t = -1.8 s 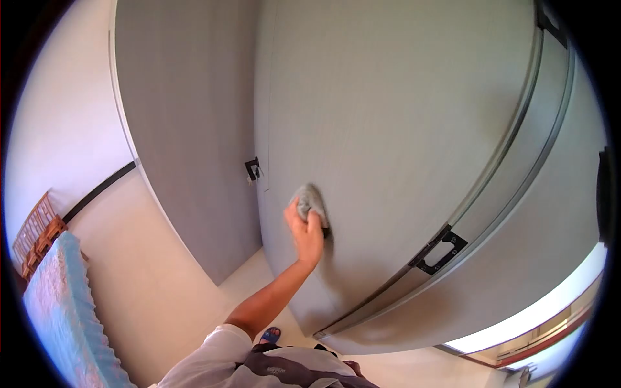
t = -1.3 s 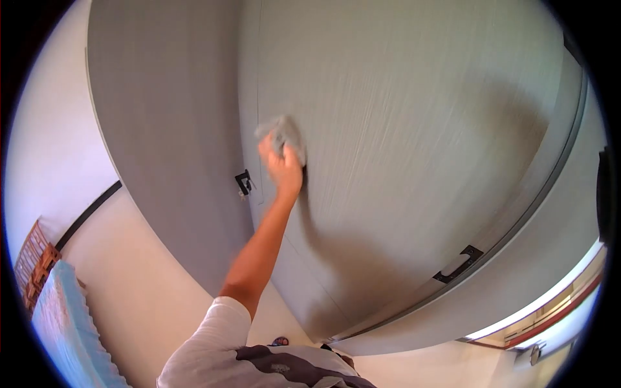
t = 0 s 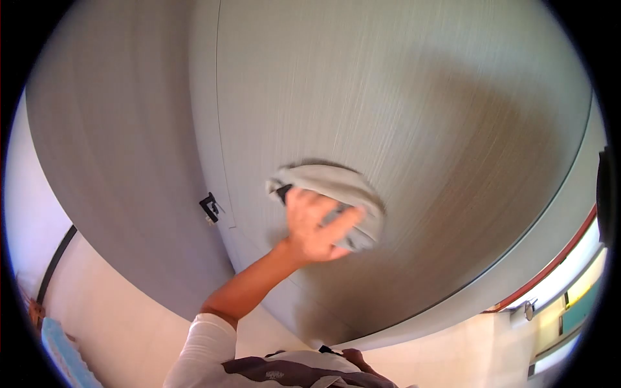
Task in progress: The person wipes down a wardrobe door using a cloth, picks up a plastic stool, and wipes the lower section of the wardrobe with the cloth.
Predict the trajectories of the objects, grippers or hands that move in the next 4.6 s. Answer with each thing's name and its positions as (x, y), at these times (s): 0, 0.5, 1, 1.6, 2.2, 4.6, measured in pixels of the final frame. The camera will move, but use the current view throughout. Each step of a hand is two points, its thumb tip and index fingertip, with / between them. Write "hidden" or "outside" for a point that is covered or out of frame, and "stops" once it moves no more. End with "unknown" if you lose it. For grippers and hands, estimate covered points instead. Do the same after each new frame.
gray cloth with black stripe: (332, 197) (220, 120) (272, 208) (314, 171) (401, 148) hidden
left hand: (352, 237)/(355, 212) (222, 124)/(212, 112) (276, 220)/(272, 202) (320, 181)/(307, 138) (399, 144)/(404, 118) unknown

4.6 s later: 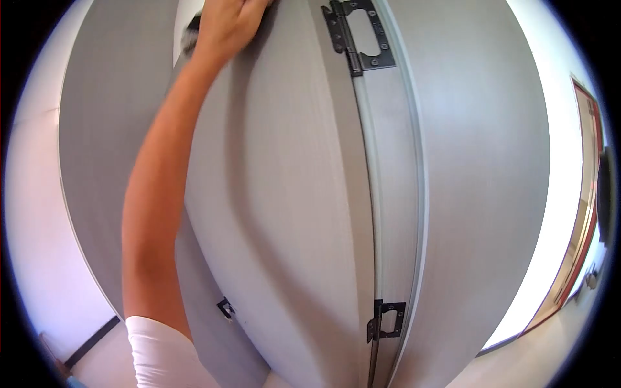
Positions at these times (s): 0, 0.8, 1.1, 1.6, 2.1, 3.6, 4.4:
gray cloth with black stripe: hidden (190, 190) (219, 238) (234, 288) (238, 350) (266, 339) (221, 276)

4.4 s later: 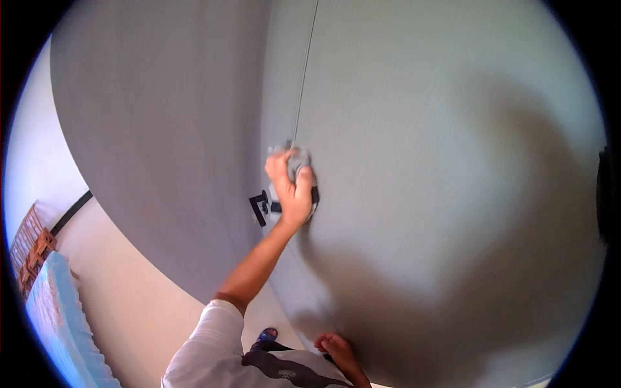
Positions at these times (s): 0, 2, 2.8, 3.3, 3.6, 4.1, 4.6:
gray cloth with black stripe: (297, 178) hidden (287, 150) (297, 175) (286, 175) (288, 225) (288, 221)

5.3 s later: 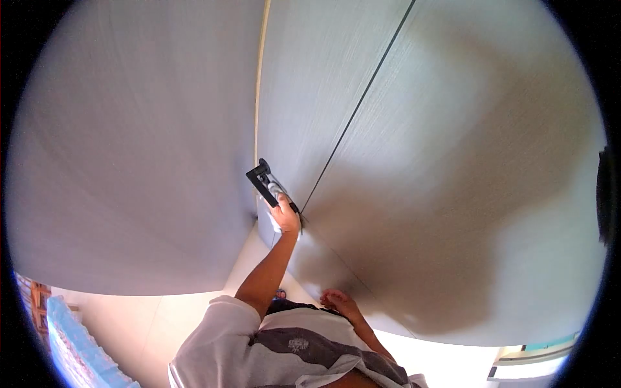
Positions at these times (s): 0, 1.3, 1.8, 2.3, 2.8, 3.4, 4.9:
gray cloth with black stripe: (282, 205) (307, 256) (328, 237) (316, 234) (344, 279) (352, 274) (401, 316)
left hand: (283, 196)/(269, 190) (290, 237)/(292, 239) (335, 239)/(319, 225) (312, 224)/(298, 213) (334, 267)/(323, 266) (348, 266)/(333, 258) outside
right hand: (329, 295)/(323, 292) (342, 297)/(337, 296) (345, 309)/(339, 308) (363, 320)/(357, 318) (369, 321)/(363, 321) (371, 325)/(365, 324) (406, 323)/(399, 319)

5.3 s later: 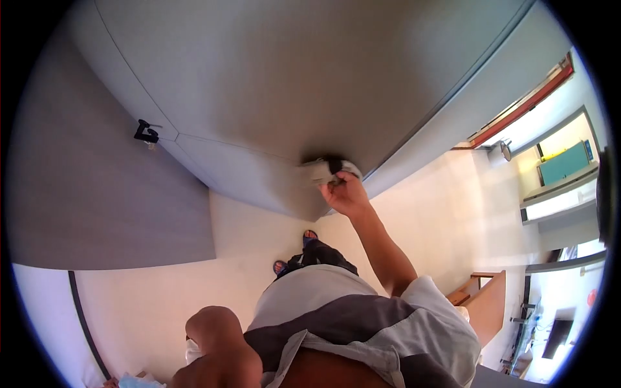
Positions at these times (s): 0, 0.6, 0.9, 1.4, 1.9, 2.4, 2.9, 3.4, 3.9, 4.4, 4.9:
gray cloth with black stripe: (330, 171) (341, 209) (381, 182) (358, 189) (370, 177) (339, 198) (349, 193) (336, 201) (311, 191) (286, 156) (317, 197)
left hand: outside outside outside (519, 357)/(512, 368) (488, 305)/(483, 298) (307, 275)/(308, 273) (333, 309)/(333, 309) (347, 305)/(347, 304) (323, 304)/(324, 301) (326, 306)/(326, 304) (321, 304)/(320, 301)
right hand: (339, 172)/(331, 172) (342, 198)/(339, 201) (385, 183)/(378, 172) (360, 187)/(357, 180) (370, 177)/(366, 166) (343, 202)/(340, 196) (355, 194)/(351, 186) (346, 190)/(341, 196) (322, 188)/(313, 195) (326, 155)/(311, 162) (323, 189)/(316, 195)

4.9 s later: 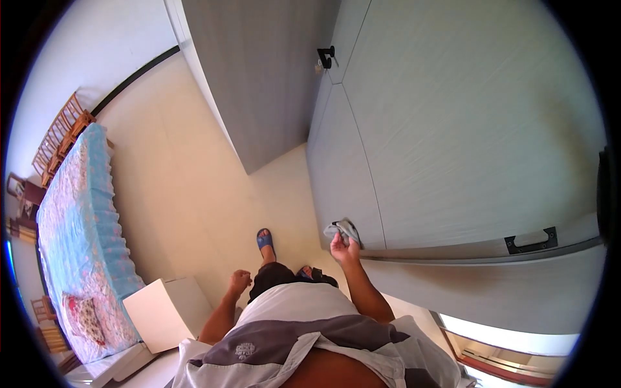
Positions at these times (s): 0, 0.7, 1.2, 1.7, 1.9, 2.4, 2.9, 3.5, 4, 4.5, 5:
gray cloth with black stripe: (343, 231) (344, 220) (360, 195) (341, 234) (347, 257) (323, 243) (309, 240) (284, 219) (296, 194) (300, 158) (273, 58)
left hand: (248, 276)/(250, 275) (255, 267)/(257, 267) (252, 282)/(250, 287) (257, 275)/(257, 273) (255, 269)/(257, 268) (314, 260)/(310, 254) (293, 237)/(298, 246) (296, 239)/(294, 238) (297, 213)/(305, 194) (233, 153)/(235, 142) (218, 140)/(222, 139)
right hand: (351, 233)/(343, 229) (352, 226)/(344, 223) (374, 210)/(362, 205) (347, 230)/(343, 231) (349, 252)/(345, 254) (324, 243)/(321, 241) (317, 247)/(311, 242) (281, 251)/(279, 233) (304, 190)/(295, 185) (298, 154)/(297, 148) (238, 77)/(242, 60)

